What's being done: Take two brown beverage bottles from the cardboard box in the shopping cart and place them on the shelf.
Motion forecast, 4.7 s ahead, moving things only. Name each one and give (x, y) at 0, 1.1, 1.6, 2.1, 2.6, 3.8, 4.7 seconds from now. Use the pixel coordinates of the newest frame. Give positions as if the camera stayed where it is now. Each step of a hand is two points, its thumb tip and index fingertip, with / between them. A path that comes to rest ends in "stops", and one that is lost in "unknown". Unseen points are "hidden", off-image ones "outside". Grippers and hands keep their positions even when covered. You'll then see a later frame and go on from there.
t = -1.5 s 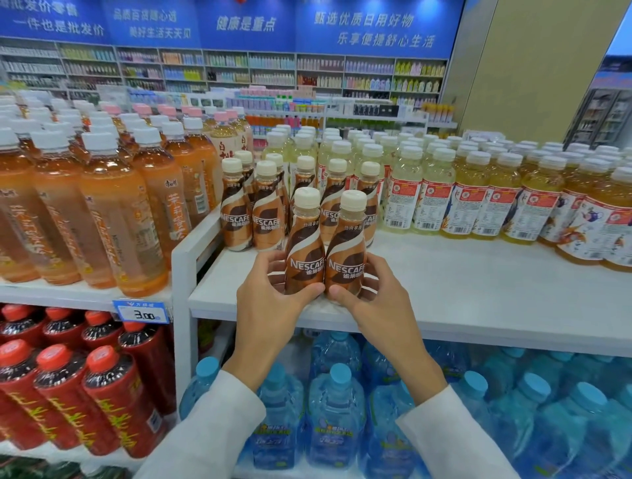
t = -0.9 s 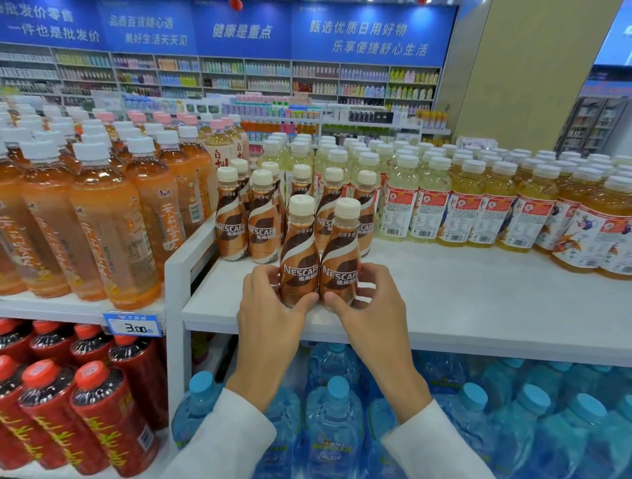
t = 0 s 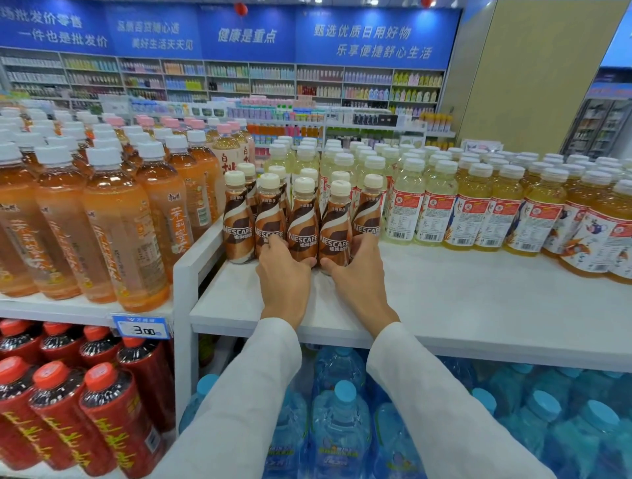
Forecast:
brown Nescafe bottle: (336, 227) (338, 230) (353, 217) stops
left hand: (313, 256)/(286, 244) (310, 262)/(285, 257) (231, 370)/(209, 353) outside outside outside outside
right hand: (323, 257)/(349, 240) (320, 266)/(346, 246) (259, 370)/(262, 329) outside outside outside outside

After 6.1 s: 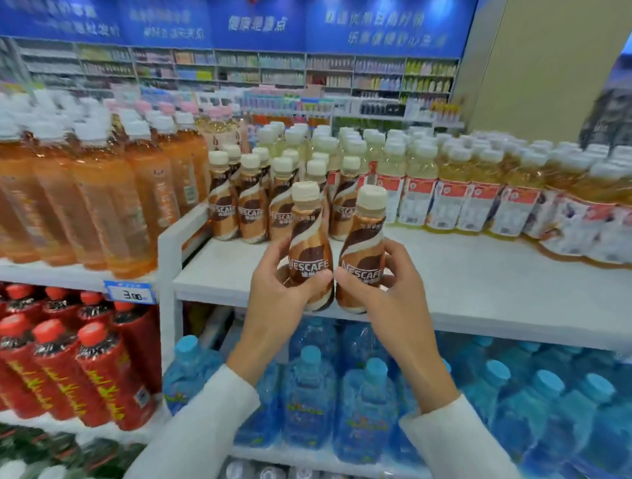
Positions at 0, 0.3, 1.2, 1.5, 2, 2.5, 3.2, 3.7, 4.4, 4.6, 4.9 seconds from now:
brown Nescafe bottle: (309, 249) (313, 239) (309, 236) (314, 236) (289, 231) (210, 216) (203, 208) stops
brown Nescafe bottle: (361, 251) (361, 241) (354, 241) (352, 240) (349, 231) (343, 212) stops
left hand: (330, 273)/(307, 236) (333, 264)/(309, 225) (324, 274)/(300, 237) (327, 275)/(304, 246) (299, 264)/(274, 239) (232, 246)/(203, 231) (222, 238)/(193, 228) (222, 236)/(197, 234) (223, 238)/(197, 235) (223, 238)/(198, 234) (219, 244)/(194, 238)
right hand: (338, 268)/(361, 240) (341, 258)/(362, 236) (342, 277)/(365, 245) (341, 273)/(366, 243) (338, 259)/(361, 233) (331, 235)/(355, 216) (331, 234)/(355, 215) (330, 234)/(356, 216) (331, 233)/(356, 215) (331, 233)/(357, 215) (330, 238)/(355, 219)

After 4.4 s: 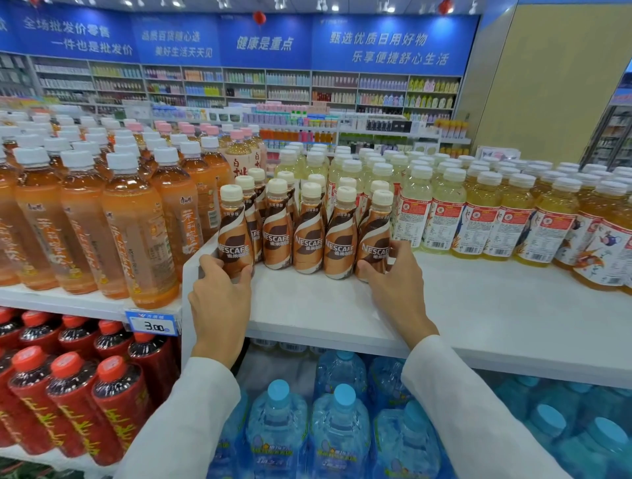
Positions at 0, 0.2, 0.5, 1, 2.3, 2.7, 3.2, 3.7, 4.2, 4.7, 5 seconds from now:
brown Nescafe bottle: hidden hidden hidden hidden hidden hidden hidden outside outside outside (352, 450)
left hand: (249, 266)/(223, 262) (250, 266)/(223, 262) (245, 273)/(219, 266) (228, 360)/(204, 340) outside outside outside outside outside outside outside
right hand: (360, 261)/(385, 242) (360, 260)/(386, 241) (359, 267)/(384, 246) (338, 334)/(345, 301) outside outside outside outside outside outside (357, 478)/(342, 450)

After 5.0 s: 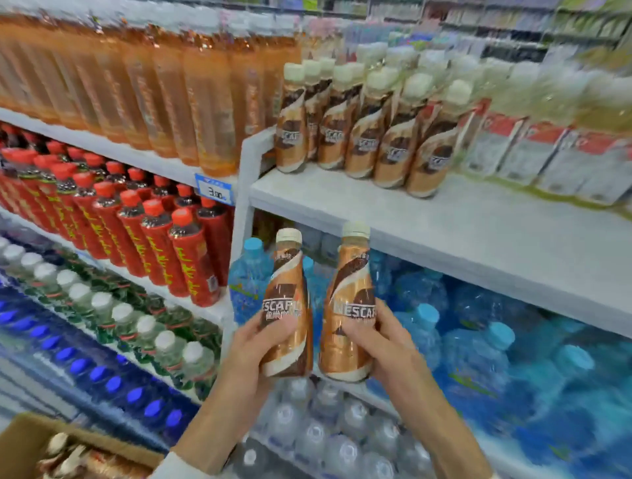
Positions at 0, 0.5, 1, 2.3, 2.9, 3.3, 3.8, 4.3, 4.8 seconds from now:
brown Nescafe bottle: (286, 306) (393, 174) (390, 161) (399, 159) (324, 134) (316, 126) stops
brown Nescafe bottle: (349, 304) (487, 180) (455, 177) (446, 169) (360, 138) (349, 131) (350, 129) (351, 130) (347, 133)
left hand: (316, 341)/(313, 325) (401, 218)/(387, 185) (393, 204)/(385, 169) (410, 210)/(377, 184) (339, 175)/(312, 157) (330, 166)/(301, 154) (330, 165)/(303, 156) (329, 169)/(302, 155) (237, 236)/(225, 225)
right hand: (347, 324)/(341, 303) (452, 213)/(470, 189) (435, 218)/(453, 182) (413, 212)/(457, 197) (340, 177)/(375, 169) (329, 167)/(364, 159) (330, 165)/(368, 156) (327, 168)/(369, 157) (256, 242)/(266, 219)

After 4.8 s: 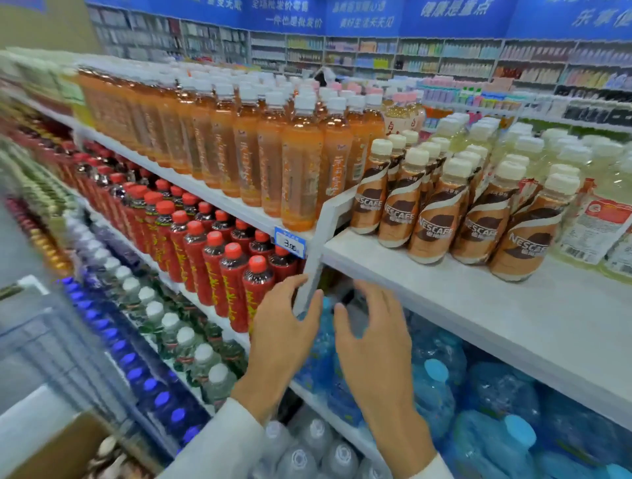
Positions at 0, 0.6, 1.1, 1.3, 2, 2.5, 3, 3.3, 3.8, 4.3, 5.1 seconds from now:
brown Nescafe bottle: hidden outside outside outside outside outside outside (57, 469) (265, 380) (501, 272) (516, 262)
brown Nescafe bottle: hidden hidden outside outside outside outside outside (120, 420) (323, 387) (588, 299) (588, 289)
left hand: (310, 296)/(299, 281) outside outside unknown
right hand: (330, 308)/(341, 285) outside/(173, 455) outside outside outside outside outside (75, 478)/(110, 438) (311, 425)/(323, 384) (558, 318)/(578, 296) (541, 326)/(616, 284)

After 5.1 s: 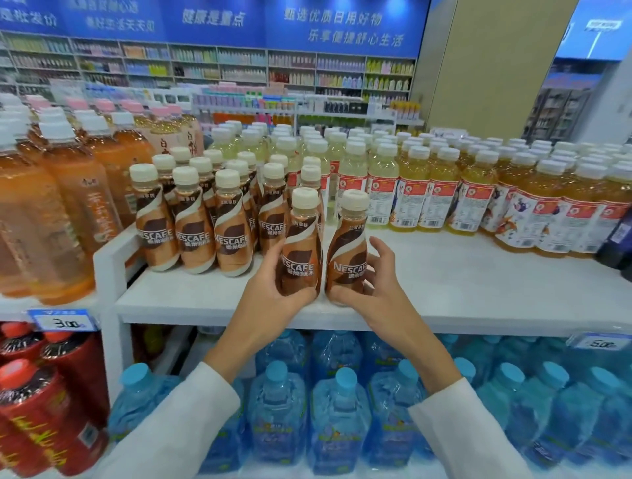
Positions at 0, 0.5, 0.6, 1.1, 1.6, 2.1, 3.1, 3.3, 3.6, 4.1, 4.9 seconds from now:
brown Nescafe bottle: (300, 247) (304, 244) (304, 243) (304, 244) (298, 246) (270, 234) (268, 226) (269, 225) (268, 225) (267, 226) hidden
brown Nescafe bottle: (348, 249) (345, 248) (344, 247) (346, 248) (341, 249) (309, 237) (307, 228) (307, 227) (306, 228) (306, 228) hidden
left hand: (315, 290)/(298, 240) (316, 288)/(293, 246) (315, 289)/(293, 246) (316, 288)/(292, 243) (313, 281)/(285, 249) (285, 267)/(254, 245) (283, 259)/(257, 248) (283, 258)/(257, 248) (283, 258)/(257, 248) (280, 265)/(254, 254) outside
right hand: (332, 290)/(361, 238) (336, 283)/(354, 245) (336, 283)/(355, 246) (334, 285)/(353, 247) (325, 284)/(354, 252) (294, 269)/(321, 244) (292, 260)/(319, 239) (292, 259)/(319, 239) (292, 259)/(319, 238) (293, 269)/(323, 238) outside

